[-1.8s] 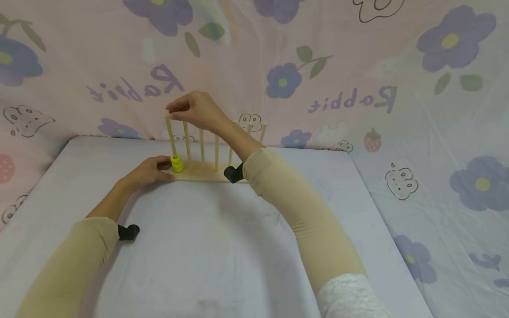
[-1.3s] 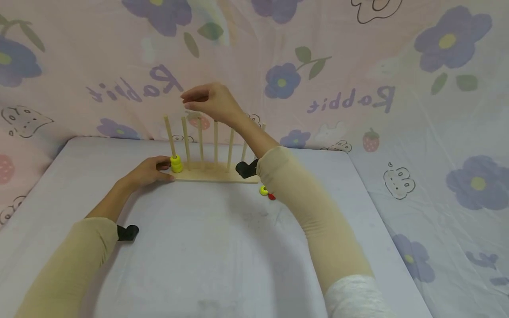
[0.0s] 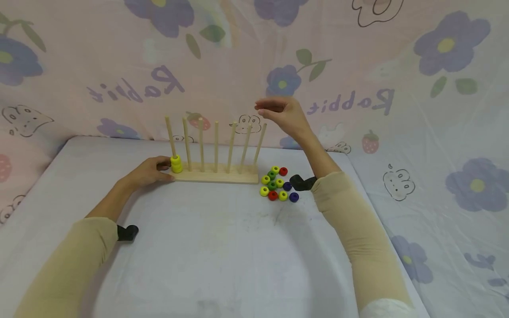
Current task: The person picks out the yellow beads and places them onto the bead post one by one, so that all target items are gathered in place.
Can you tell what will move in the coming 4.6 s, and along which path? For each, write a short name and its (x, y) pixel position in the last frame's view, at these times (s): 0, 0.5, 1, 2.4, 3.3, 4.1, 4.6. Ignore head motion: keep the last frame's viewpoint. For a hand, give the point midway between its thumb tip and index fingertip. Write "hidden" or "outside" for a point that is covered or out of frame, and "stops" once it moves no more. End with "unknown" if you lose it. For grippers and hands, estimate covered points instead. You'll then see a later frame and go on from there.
yellow bead: (275, 170) (275, 170) (275, 170) (276, 169) (277, 164) (276, 144) (273, 132)
right hand: (259, 106) (276, 123) (284, 146) (280, 168) (279, 163) (277, 143) (274, 131)

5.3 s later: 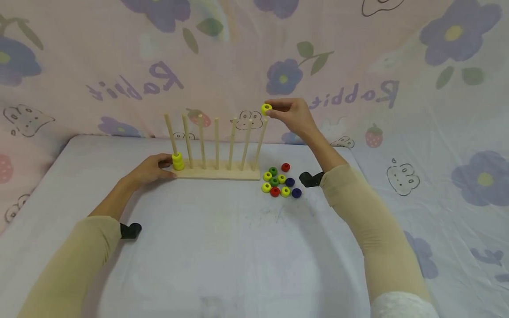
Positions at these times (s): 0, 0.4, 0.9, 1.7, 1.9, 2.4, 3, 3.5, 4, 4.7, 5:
yellow bead: (266, 109) (250, 101) (227, 101) (188, 103) (181, 103) (167, 107) (165, 113) (168, 124) (176, 154) stops
right hand: (267, 107) (251, 99) (227, 98) (188, 100) (180, 100) (166, 106) (165, 113) (166, 112) (170, 103) (218, 101) (232, 109)

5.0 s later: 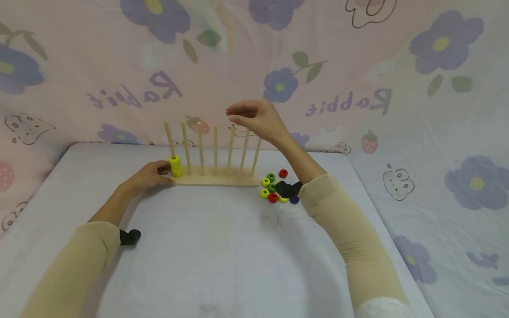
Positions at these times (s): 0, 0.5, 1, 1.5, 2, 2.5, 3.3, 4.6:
yellow bead: hidden (279, 185) (279, 185) (279, 185) (279, 185) (279, 185) (280, 183) (281, 159)
right hand: (230, 114) (255, 125) (276, 145) (286, 163) (286, 177) (284, 184) (281, 184) (283, 160)

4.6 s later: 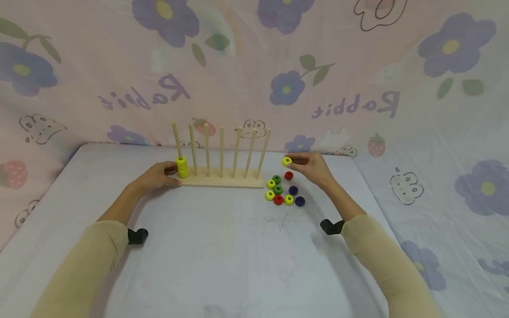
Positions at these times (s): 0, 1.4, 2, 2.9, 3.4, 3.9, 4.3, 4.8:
yellow bead: (287, 162) (274, 121) (253, 113) (217, 113) (196, 114) (180, 114) (173, 117) (173, 123)
right hand: (288, 162) (275, 120) (254, 112) (217, 112) (196, 113) (180, 113) (174, 117) (172, 122)

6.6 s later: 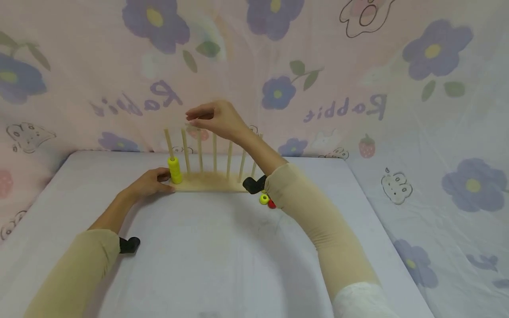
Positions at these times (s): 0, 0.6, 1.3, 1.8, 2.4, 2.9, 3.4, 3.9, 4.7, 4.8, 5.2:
yellow bead: (282, 203) (282, 203) (282, 203) (282, 203) (282, 203) (282, 203) (282, 203) (282, 203) (285, 198) (284, 194) (284, 185)
right hand: (189, 117) (219, 122) (248, 143) (268, 160) (281, 181) (289, 195) (288, 201) (284, 203) (288, 197) (289, 195) (288, 186)

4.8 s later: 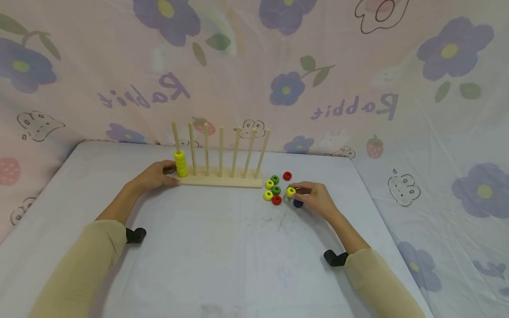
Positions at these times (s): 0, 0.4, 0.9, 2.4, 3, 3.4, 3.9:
yellow bead: (290, 192) (290, 182) (291, 169) (270, 135) (245, 121) (226, 121) (208, 117)
right hand: (294, 193) (294, 183) (293, 170) (274, 134) (247, 121) (226, 119) (207, 114)

